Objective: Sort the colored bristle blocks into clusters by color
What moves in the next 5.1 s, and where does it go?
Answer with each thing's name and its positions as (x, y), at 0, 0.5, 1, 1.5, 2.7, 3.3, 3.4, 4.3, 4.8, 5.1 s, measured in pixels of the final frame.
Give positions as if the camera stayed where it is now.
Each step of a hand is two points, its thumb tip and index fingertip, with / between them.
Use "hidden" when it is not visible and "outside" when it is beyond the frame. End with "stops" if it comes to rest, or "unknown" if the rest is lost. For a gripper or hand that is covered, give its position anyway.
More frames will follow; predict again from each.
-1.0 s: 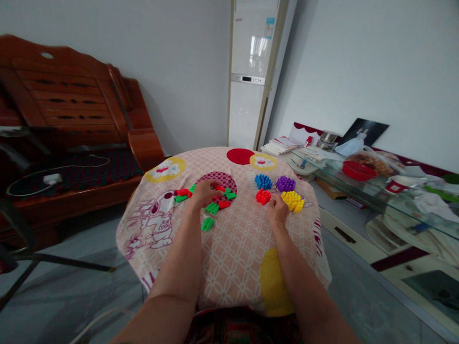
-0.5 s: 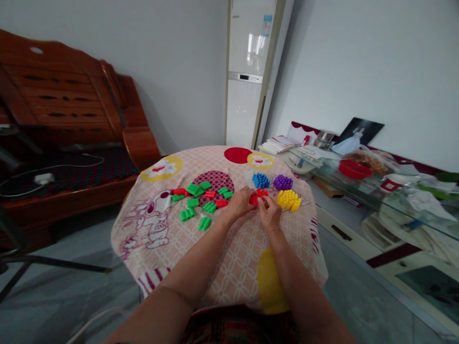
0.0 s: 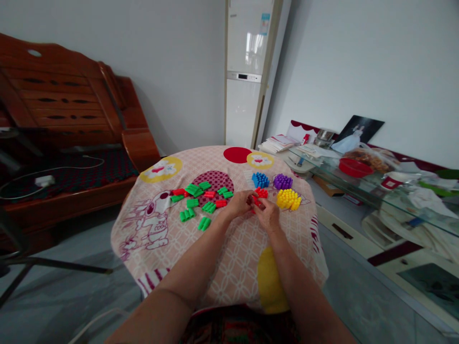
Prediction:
red bristle block: (257, 201) (259, 201) (266, 197) hidden hidden hidden hidden hidden hidden hidden
red bristle block: (209, 194) (209, 194) (209, 194) hidden (251, 199) hidden hidden hidden hidden hidden
red bristle block: (178, 192) (178, 192) (178, 192) (178, 192) (178, 192) (178, 192) (178, 192) (194, 178) (250, 195) (259, 199)
red bristle block: (186, 194) (186, 194) (186, 194) (186, 194) (186, 194) (186, 194) (186, 194) (200, 184) (197, 188) (197, 188)
left hand: (250, 207)/(258, 199) (248, 203)/(255, 197) (237, 193)/(241, 189) (213, 191)/(215, 191) (249, 192)/(251, 195) (242, 191)/(244, 186) (229, 186)/(232, 180) (196, 181)/(197, 174) (248, 197)/(253, 193) (256, 202)/(260, 200)
right hand: (253, 204)/(254, 201) (257, 203)/(258, 203) (267, 197)/(267, 198) (272, 203)/(269, 198) stops

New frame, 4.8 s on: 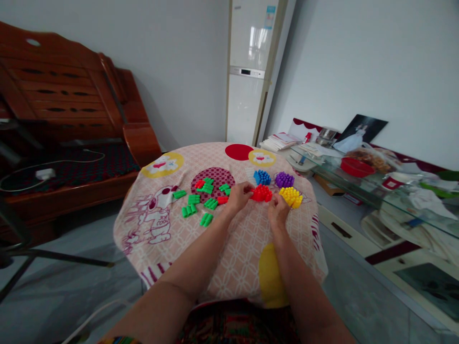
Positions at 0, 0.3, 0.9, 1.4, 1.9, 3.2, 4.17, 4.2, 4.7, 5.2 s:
red bristle block: (199, 184) (199, 184) (204, 179) (207, 175) (249, 188) hidden hidden hidden hidden hidden
red bristle block: (222, 200) (222, 200) (222, 200) (222, 200) (222, 200) (224, 199) (249, 191) (250, 191) (252, 195) hidden
green bristle block: (208, 189) (208, 189) (208, 189) (208, 189) (208, 189) (208, 189) (208, 189) (208, 189) (208, 189) (230, 192)
left hand: (250, 194)/(255, 190) (258, 199)/(262, 197) (214, 179)/(215, 173) (207, 178)/(206, 172) (246, 187)/(250, 184) (219, 204)/(222, 200) (251, 197)/(251, 193) (251, 197)/(250, 194) (251, 199)/(251, 194) (209, 189)/(210, 185)

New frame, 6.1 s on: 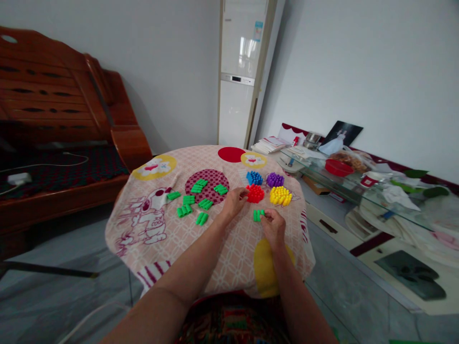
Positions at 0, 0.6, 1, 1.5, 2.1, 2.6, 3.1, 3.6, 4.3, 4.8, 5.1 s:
green bristle block: (258, 215) (268, 212) (269, 210) (269, 210) (266, 210) (266, 212) (266, 212) hidden hidden hidden hidden
green bristle block: (202, 183) (202, 183) (212, 182) (229, 180) (263, 208) (263, 211) (263, 211) hidden hidden hidden hidden
green bristle block: (196, 189) (196, 189) (196, 189) (196, 189) (196, 189) (196, 189) (201, 190) (255, 209) (257, 208) (260, 212) (260, 212)
green bristle block: (205, 204) (205, 204) (205, 204) (205, 204) (205, 204) (205, 204) (205, 204) (205, 204) (205, 204) (205, 204) (224, 206)
left hand: (244, 199)/(250, 194) (216, 189)/(216, 182) (207, 187)/(204, 184) (229, 188)/(227, 177) (263, 215)/(265, 207) (246, 202)/(251, 192) (201, 192)/(201, 187) (259, 213)/(255, 213) (260, 209)/(257, 212) (230, 196)/(229, 190) (207, 206)/(206, 201)
right hand: (262, 216)/(262, 213) (272, 214)/(271, 210) (272, 213)/(273, 212) (270, 213)/(270, 213) (269, 216)/(266, 208) stops

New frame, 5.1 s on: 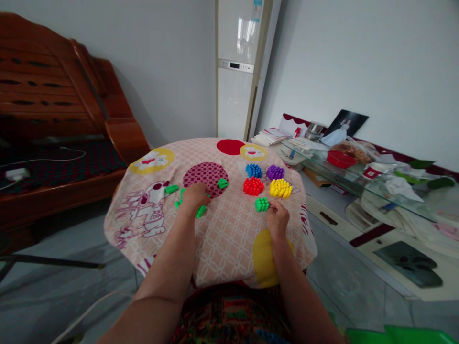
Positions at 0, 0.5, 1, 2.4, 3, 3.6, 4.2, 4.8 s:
green bristle block: (222, 199) (254, 202) (256, 203) (255, 205) hidden hidden hidden hidden
green bristle block: (171, 189) (171, 189) (171, 189) hidden (254, 205) (266, 207) hidden hidden
green bristle block: (186, 193) (186, 193) (186, 193) (204, 193) (218, 194) stops
green bristle block: (182, 205) (182, 205) (182, 205) (182, 205) (182, 205) (182, 205) (182, 205) (242, 204)
left hand: (206, 199)/(204, 195) (256, 210)/(258, 196) (259, 211)/(259, 196) (203, 202)/(208, 189) (257, 210)/(259, 206) (265, 212)/(265, 210) (191, 198)/(184, 198) (235, 202)/(243, 202)

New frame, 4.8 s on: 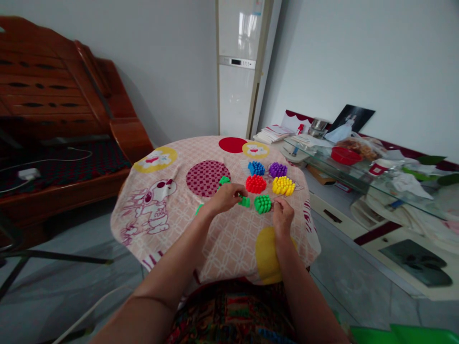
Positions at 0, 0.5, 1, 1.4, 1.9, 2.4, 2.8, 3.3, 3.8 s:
green bristle block: (245, 202) (254, 204) (254, 204) hidden hidden hidden hidden hidden hidden
green bristle block: (224, 180) (224, 180) (224, 180) (224, 180) (224, 180) (232, 182) (239, 184) (260, 209) hidden
green bristle block: (226, 183) (226, 183) (227, 184) (238, 183) (258, 195) hidden hidden hidden hidden
left hand: (237, 200)/(245, 199) (247, 201)/(255, 201) (224, 184)/(227, 182) (237, 187)/(240, 182) (257, 193)/(259, 194) (228, 179)/(231, 176) (238, 183)/(241, 182) (258, 212)/(261, 210) (218, 205)/(219, 198)

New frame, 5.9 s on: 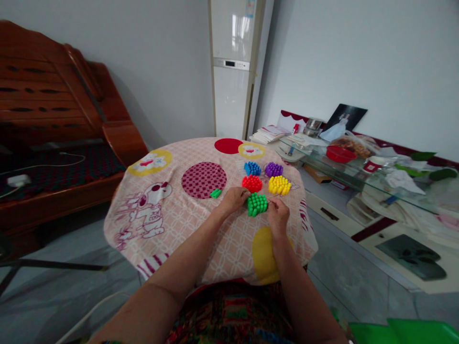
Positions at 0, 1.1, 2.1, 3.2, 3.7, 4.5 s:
green bristle block: (215, 193) (246, 201) hidden hidden hidden hidden
left hand: (248, 192)/(248, 197) (246, 206)/(249, 196) (227, 195)/(230, 191) stops

